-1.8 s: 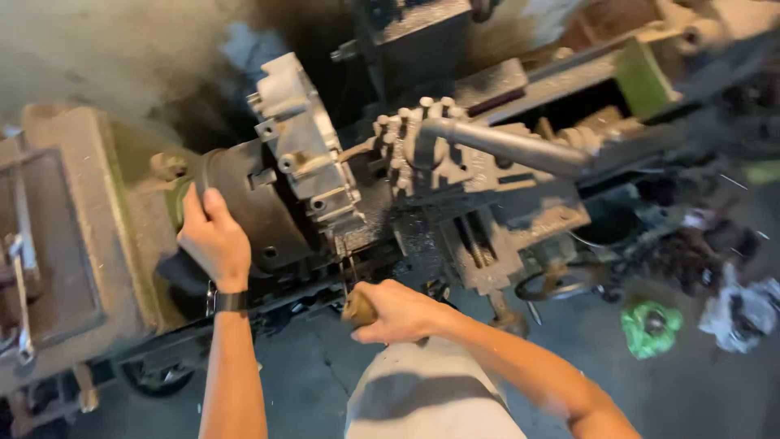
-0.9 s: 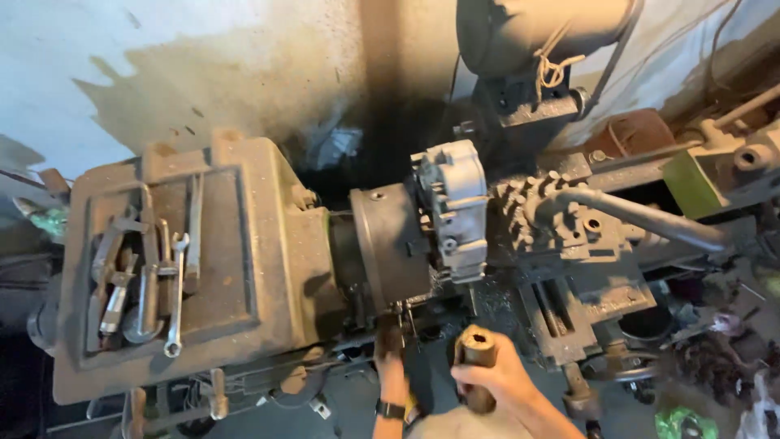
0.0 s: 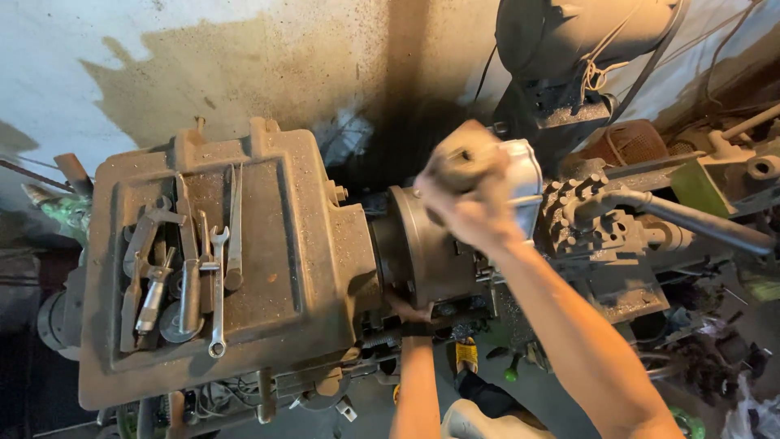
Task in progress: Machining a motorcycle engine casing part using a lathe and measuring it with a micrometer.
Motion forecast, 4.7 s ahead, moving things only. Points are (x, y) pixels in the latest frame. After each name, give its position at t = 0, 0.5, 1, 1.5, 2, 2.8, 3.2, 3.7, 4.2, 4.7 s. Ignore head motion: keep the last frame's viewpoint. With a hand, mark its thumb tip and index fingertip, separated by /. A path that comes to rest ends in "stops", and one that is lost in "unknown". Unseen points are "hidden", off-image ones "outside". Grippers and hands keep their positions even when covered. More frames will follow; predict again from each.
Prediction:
hollow brass cylinder: (463, 165) (491, 333) (561, 333) (579, 361) (556, 405) (554, 400) (544, 408) (528, 405) (537, 405) (570, 381)
round steel lathe chuck: (429, 250) (416, 248) (385, 252) (296, 285) (352, 248) (315, 280) (385, 242) (394, 242) (396, 250) (409, 247)
aluminium engine casing: (518, 189) (491, 213) (490, 198) (389, 222) (462, 247) (413, 223) (502, 234) (514, 192) (505, 211) (509, 235)
left hand: (384, 283)/(397, 265) (399, 310)/(404, 298) (410, 182)/(391, 173) (324, 186)/(317, 198) (400, 310)/(380, 302) (346, 196)/(332, 208) (413, 259)/(394, 248) (416, 176)/(397, 162) (421, 225)/(403, 213) (413, 331)/(406, 321)
right hand: (423, 181)/(439, 160) (472, 352)/(485, 341) (551, 351)/(555, 339) (576, 376)/(577, 363) (559, 415)/(554, 408) (553, 406)/(547, 402) (541, 415)/(536, 413) (526, 412)/(522, 410) (533, 412)/(532, 410) (552, 407)/(552, 388)

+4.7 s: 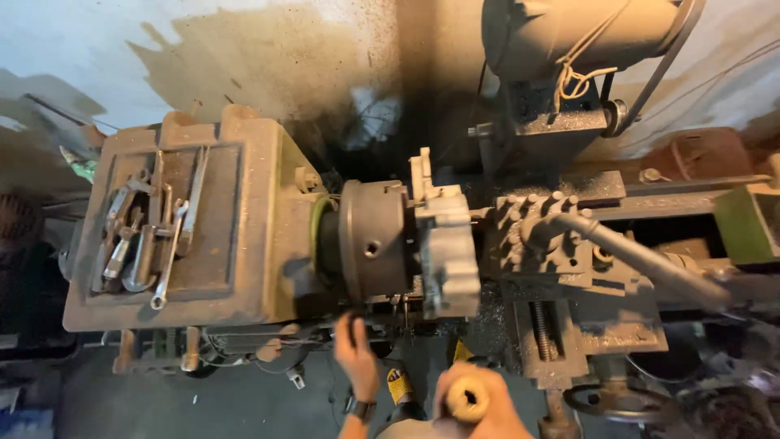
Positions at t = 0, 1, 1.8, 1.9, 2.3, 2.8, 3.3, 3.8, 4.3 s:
hollow brass cylinder: (467, 400) (353, 164) (458, 406) (472, 394) (495, 362) (490, 376) (485, 380) (493, 386) (489, 404)
round steel lathe chuck: (373, 240) (396, 241) (368, 237) (375, 232) (333, 228) (359, 226) (398, 223) (349, 233) (333, 230)
aluminium engine casing: (445, 244) (489, 234) (435, 237) (438, 236) (398, 241) (426, 243) (474, 205) (415, 195) (400, 244)
left hand: (359, 320)/(357, 310) (360, 264)/(370, 251) (324, 241)/(330, 237) (347, 187)/(340, 174) (343, 172)/(331, 192) (332, 202)/(320, 206) (346, 235)/(334, 212) (331, 181)/(321, 191) (390, 346)/(379, 329)
right hand: (440, 420)/(447, 402) (310, 177)/(312, 173) (436, 418)/(446, 405) (453, 405)/(464, 392) (492, 372)/(502, 366) (488, 387)/(494, 379) (481, 390)/(491, 381) (486, 394)/(494, 386) (482, 399)/(486, 396)

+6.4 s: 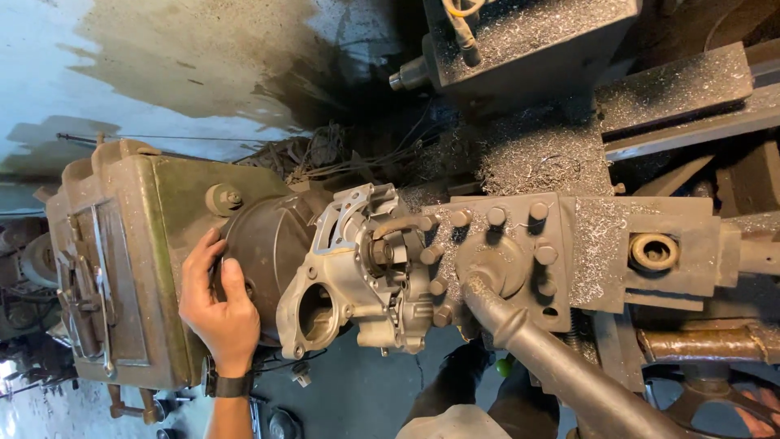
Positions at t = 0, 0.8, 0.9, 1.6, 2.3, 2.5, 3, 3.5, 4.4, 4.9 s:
hollow brass cylinder: (707, 345) (707, 345) (707, 345) (707, 345) (707, 345) (707, 345) (725, 334) outside (451, 433) outside
round steel lathe chuck: (266, 256) (265, 264) (263, 260) (251, 266) (245, 268) (248, 272) (258, 259) (263, 267) (277, 263) (270, 259)
aluminium engine casing: (356, 271) (362, 265) (366, 259) (327, 250) (326, 245) (327, 243) (352, 262) (332, 206) (362, 262) (350, 209)
left hand: (227, 260)/(221, 242) (224, 254)/(223, 270) (221, 285)/(224, 280) (228, 229)/(215, 205) (229, 208)/(231, 205) (247, 197)/(240, 220) (299, 324)/(290, 318) (236, 193)/(238, 185) (235, 232)/(218, 213) (235, 285)/(229, 272)
right hand: outside/(771, 371) (590, 303)/(572, 299) (566, 290)/(549, 285) (485, 254)/(480, 238) (510, 241)/(492, 231) (514, 220)/(490, 212) (464, 191)/(464, 203) (443, 193)/(433, 209) (410, 358)/(402, 365) outside

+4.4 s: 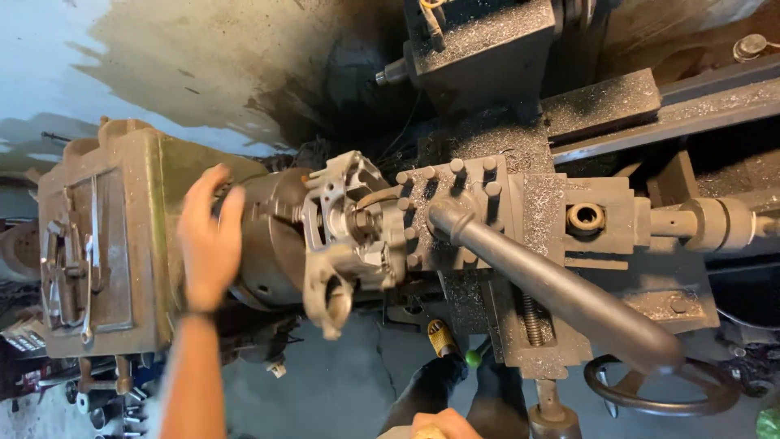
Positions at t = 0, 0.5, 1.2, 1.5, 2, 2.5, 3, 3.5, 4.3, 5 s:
hollow brass cylinder: (428, 433) (428, 434) (419, 422) (414, 418) (178, 332) (44, 255) (74, 296) outside (479, 402) (394, 406)
round steel lathe chuck: (271, 238) (263, 236) (267, 239) (262, 244) (349, 216) (370, 218) (360, 221) (222, 264) (238, 238) (252, 250)
aluminium engine casing: (351, 234) (342, 187) (337, 238) (329, 249) (407, 179) (462, 223) (460, 229) (295, 270) (320, 250) (329, 187)
left hand: (235, 202)/(220, 185) (229, 256)/(223, 247) (229, 208)/(221, 194) (220, 241)/(211, 221) (326, 275)/(337, 259) (323, 251)/(338, 233) (324, 254)/(336, 235) (219, 347)/(233, 346) (231, 173)/(232, 190) (244, 315)/(212, 302)
right hand: (388, 361)/(380, 368) (423, 438)/outside (417, 428)/(418, 428) (402, 425)/(410, 423) (135, 344)/(171, 333) (91, 248)/(77, 244) (123, 289)/(115, 289) outside (462, 415)/(441, 408) (395, 233)/(394, 227)

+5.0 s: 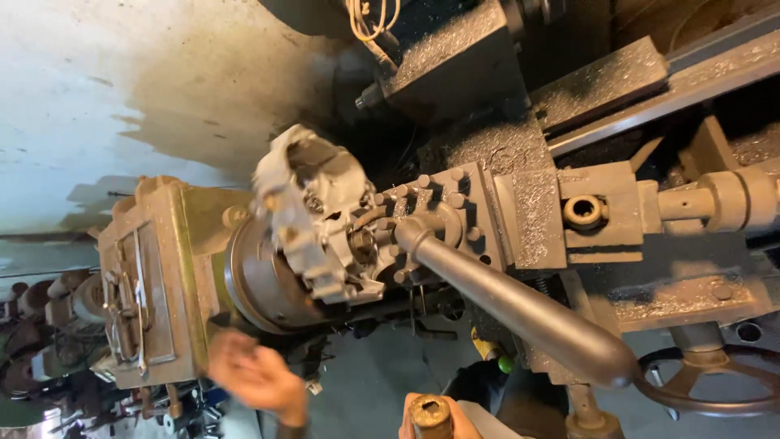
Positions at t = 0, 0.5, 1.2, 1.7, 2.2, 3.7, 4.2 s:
hollow brass cylinder: (430, 417) (460, 426) outside (676, 307) (689, 306) stops
aluminium engine casing: (319, 213) (319, 235) (297, 292) stops
left hand: (265, 339)/(234, 330) (256, 210)/(262, 224) (410, 388)/(400, 367) outside (422, 425)/(427, 412) (327, 364)/(337, 353) (346, 431)/(369, 433)
right hand: (417, 242)/(416, 236) (449, 321)/(440, 311) (508, 434)/(490, 421) (661, 345)/(632, 312) (614, 367)/(600, 325) outside outside

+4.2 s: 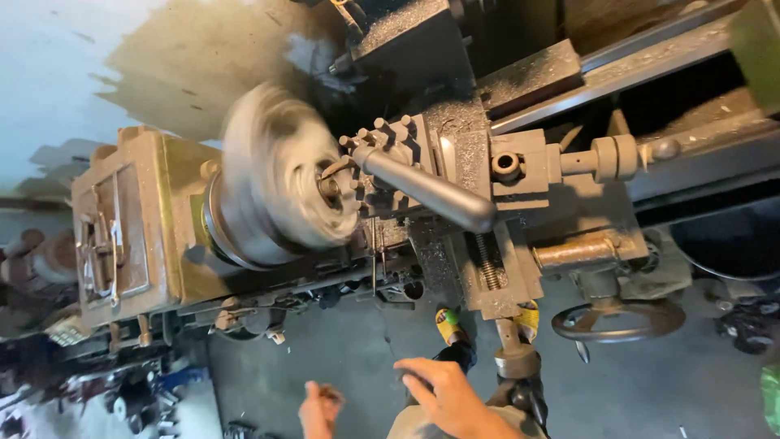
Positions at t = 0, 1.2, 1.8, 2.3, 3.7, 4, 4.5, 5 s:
hollow brass cylinder: (575, 254) (575, 254) (575, 254) (575, 254) hidden (216, 218) (94, 185) (192, 212)
round steel lathe chuck: (238, 219) (238, 219) (238, 219) (238, 219) (238, 219) (336, 195) stops
aluminium engine casing: (290, 171) (290, 171) (290, 171) (290, 171) (290, 171) (361, 205) (368, 239) (367, 204)
left hand: (305, 380)/(326, 382) (439, 319)/(453, 328) (441, 313)/(453, 318) (430, 317)/(440, 323) (270, 288)/(278, 278) (336, 239)/(332, 222) (314, 229)/(328, 208) (321, 233)/(334, 214)
right hand: (407, 381)/(399, 368) (493, 302)/(487, 290) (538, 267)/(535, 256) (538, 267)/(534, 257) unknown

